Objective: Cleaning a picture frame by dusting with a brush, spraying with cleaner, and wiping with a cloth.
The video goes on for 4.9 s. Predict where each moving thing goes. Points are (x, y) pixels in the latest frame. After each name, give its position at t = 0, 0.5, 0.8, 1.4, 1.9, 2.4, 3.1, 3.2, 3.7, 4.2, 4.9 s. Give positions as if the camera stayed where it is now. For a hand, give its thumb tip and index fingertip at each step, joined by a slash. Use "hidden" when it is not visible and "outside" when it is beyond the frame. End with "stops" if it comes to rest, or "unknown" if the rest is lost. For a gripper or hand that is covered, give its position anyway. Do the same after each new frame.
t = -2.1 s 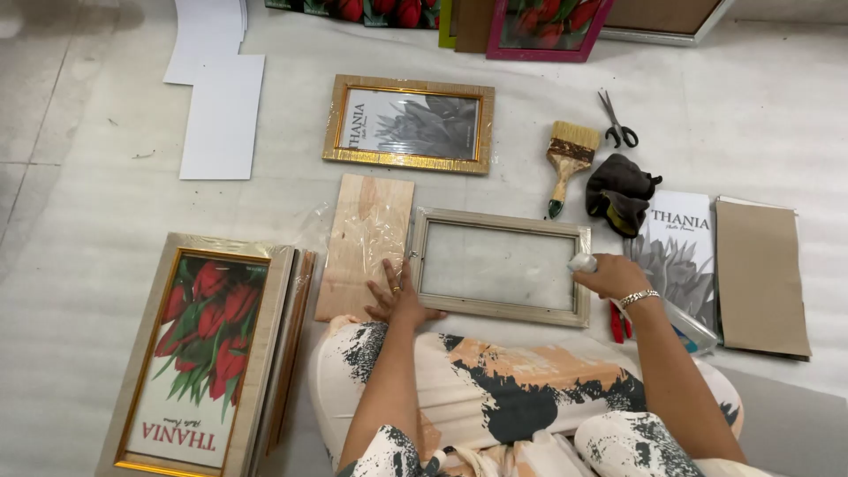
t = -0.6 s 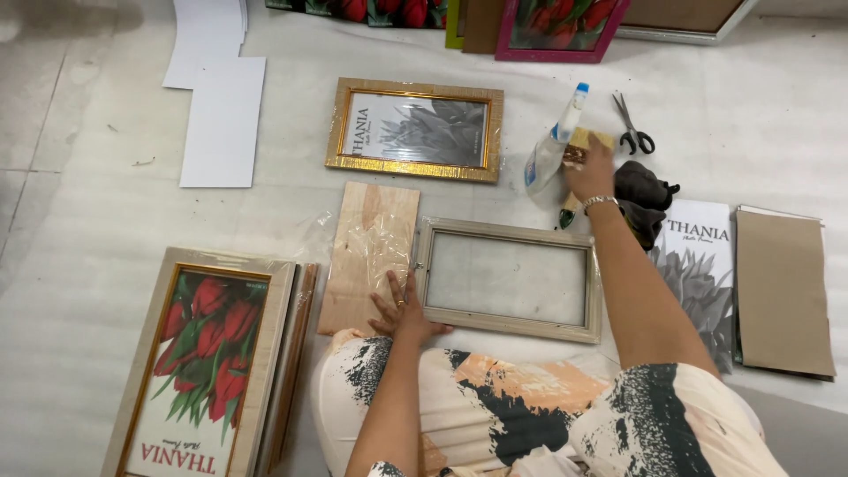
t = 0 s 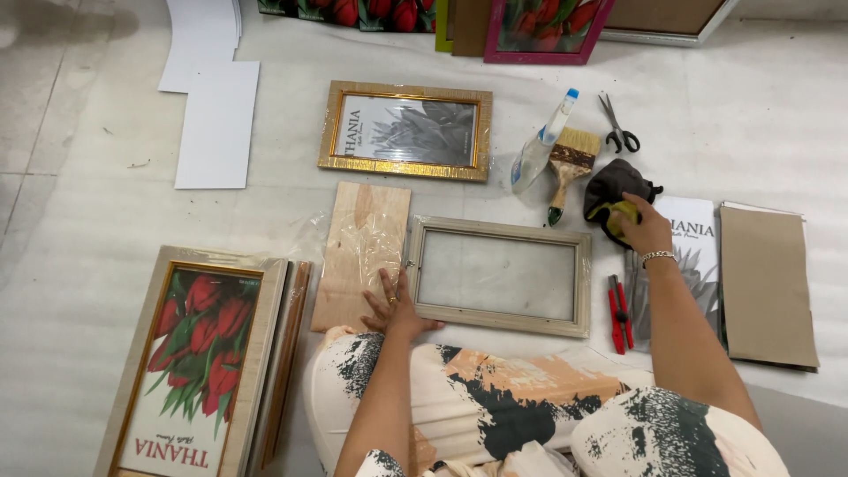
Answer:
dark gray and yellow cloth: (617, 199) (610, 197) (600, 221) (632, 294) (487, 299) (448, 297) (558, 313) (523, 309) (469, 301) (572, 316) (470, 302)
right hand: (620, 219)/(626, 196) (608, 207)/(639, 176) (603, 212)/(622, 202) (668, 276)/(662, 244) (459, 308)/(468, 276) (449, 296)/(429, 280) (567, 314)/(551, 304) (530, 308)/(514, 301) (468, 295)/(456, 298) (574, 306)/(560, 308) (471, 297)/(458, 301)

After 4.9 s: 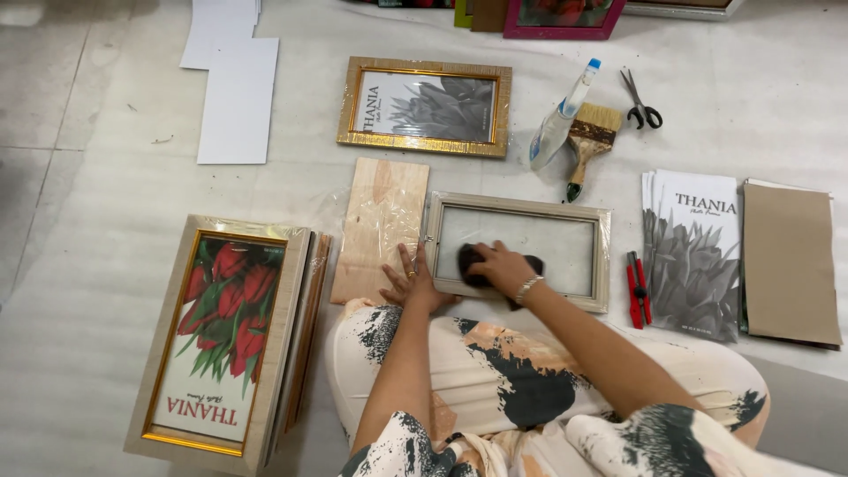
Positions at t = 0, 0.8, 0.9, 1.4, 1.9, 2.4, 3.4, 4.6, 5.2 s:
dark gray and yellow cloth: (489, 270) (485, 263) (467, 260) (581, 269) (460, 249) (574, 261) (554, 252) (564, 250) (467, 235)
right hand: (488, 267)/(475, 271) (487, 266)/(470, 256) (467, 261)/(448, 249) (581, 270)/(576, 249) (455, 247)/(445, 231) (576, 258)/(579, 235) (551, 246)/(552, 222) (560, 238)/(563, 220) (458, 228)/(464, 207)

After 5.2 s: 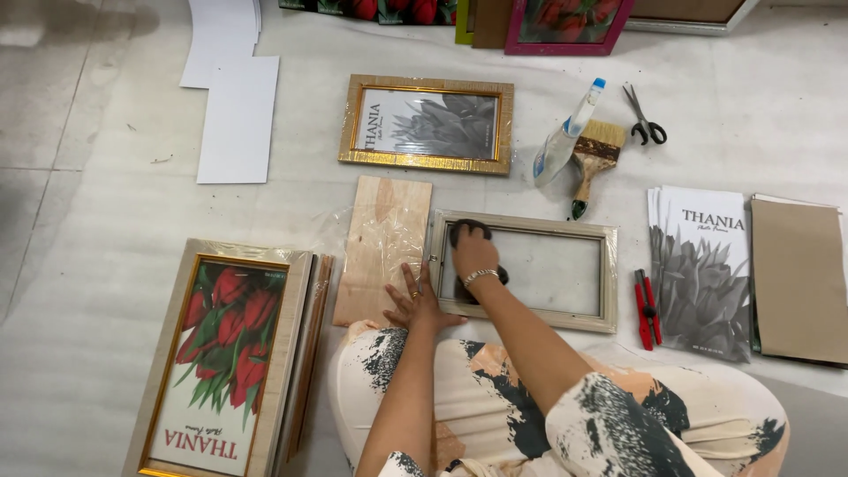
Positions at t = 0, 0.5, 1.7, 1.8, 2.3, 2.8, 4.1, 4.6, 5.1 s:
dark gray and yellow cloth: (470, 256) (564, 276) (578, 295) (540, 291) (491, 282) (557, 296) (478, 291) (567, 302) (517, 295)
right hand: (462, 249)/(467, 228) (559, 268)/(559, 245) (570, 288)/(575, 274) (533, 286)/(536, 270) (497, 283)/(476, 272) (553, 294)/(547, 276) (476, 286)/(464, 280) (577, 296)/(557, 293) (522, 297)/(504, 288)

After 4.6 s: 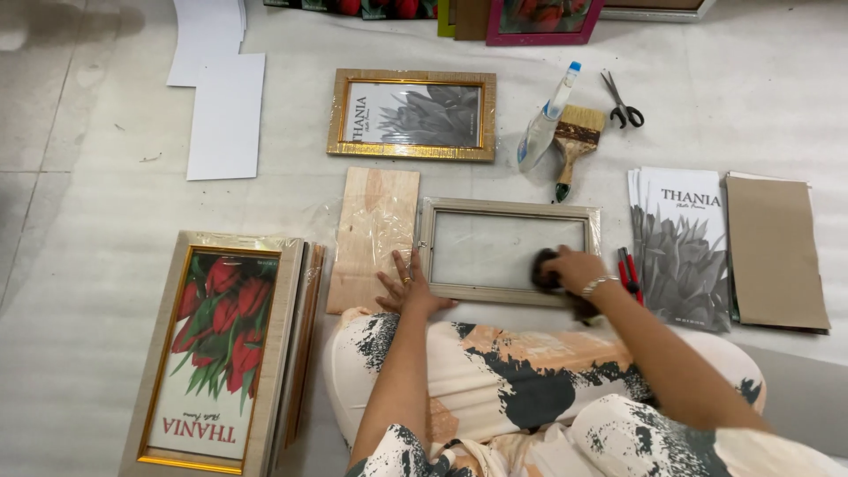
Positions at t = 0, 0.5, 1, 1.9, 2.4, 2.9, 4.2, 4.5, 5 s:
dark gray and yellow cloth: (556, 280) (508, 275) (468, 231) (469, 232) (482, 275) (500, 274) (550, 240) (559, 291) (560, 253)
right hand: (566, 273)/(546, 272) (513, 277)/(495, 269) (466, 234)/(451, 223) (463, 233)/(451, 215) (481, 280)/(464, 264) (499, 276)/(484, 259) (544, 233)/(539, 215) (555, 286)/(545, 269) (561, 249)/(549, 230)

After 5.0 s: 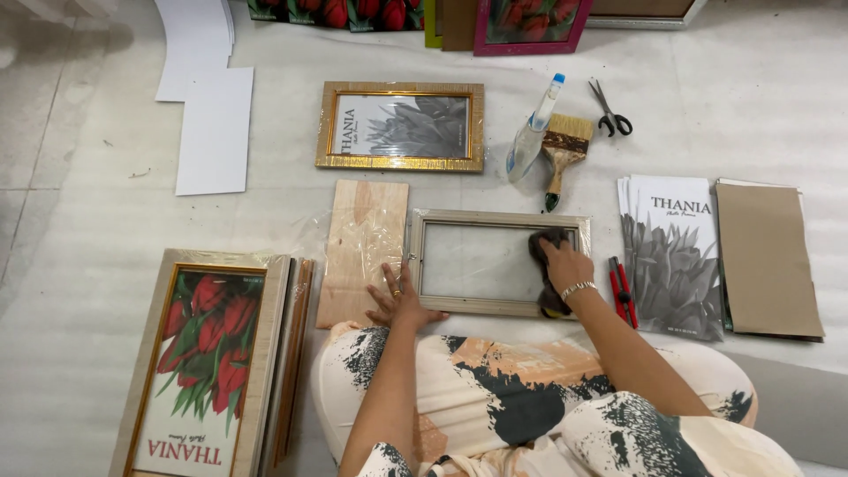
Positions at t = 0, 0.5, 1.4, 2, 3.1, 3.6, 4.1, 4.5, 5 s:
dark gray and yellow cloth: (553, 266) (559, 268) (559, 257) (539, 271) (473, 297) (467, 261) (457, 245) (454, 284) (458, 244)
right hand: (554, 262)/(542, 244) (562, 263)/(553, 242) (562, 249)/(552, 232) (546, 264)/(532, 247) (471, 295)/(456, 285) (466, 260)/(456, 243) (457, 242)/(440, 235) (452, 280)/(432, 278) (455, 235)/(437, 226)

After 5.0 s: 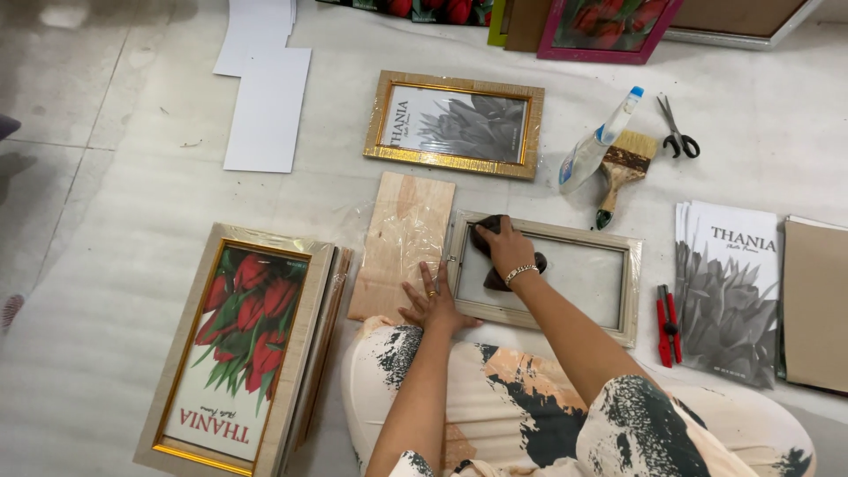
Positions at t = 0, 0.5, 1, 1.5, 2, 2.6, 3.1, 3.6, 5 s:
dark gray and yellow cloth: (498, 249) (495, 284) (493, 279) (511, 255) (517, 294) (537, 309) (550, 261) (559, 308) (584, 308)
right hand: (496, 240)/(478, 229) (492, 279)/(474, 275) (492, 278)/(471, 268) (510, 250)/(498, 232) (513, 295)/(499, 278) (537, 305)/(525, 288) (549, 253)/(544, 235) (557, 303)/(548, 284) (586, 301)/(582, 280)

